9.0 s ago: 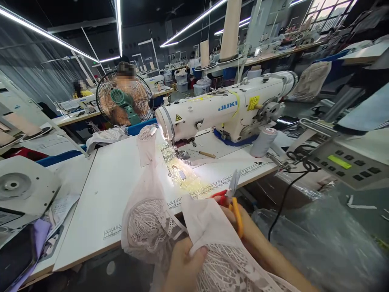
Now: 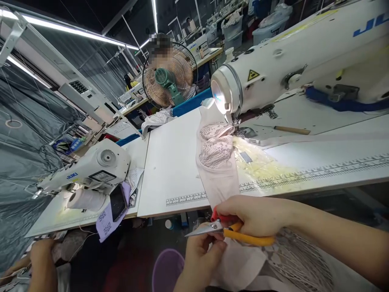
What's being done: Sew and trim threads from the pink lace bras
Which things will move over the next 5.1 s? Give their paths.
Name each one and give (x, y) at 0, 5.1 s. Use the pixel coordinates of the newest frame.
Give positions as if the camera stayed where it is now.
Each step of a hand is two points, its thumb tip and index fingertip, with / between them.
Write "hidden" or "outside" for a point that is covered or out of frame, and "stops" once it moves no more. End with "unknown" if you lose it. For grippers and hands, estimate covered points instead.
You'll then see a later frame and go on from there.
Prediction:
red and orange handled scissors: (226, 229) (277, 268)
pink lace bra: (255, 260) (248, 268)
left hand: (224, 242)/(223, 240) (238, 267)/(236, 265)
right hand: (237, 236)/(237, 229) (275, 269)/(285, 274)

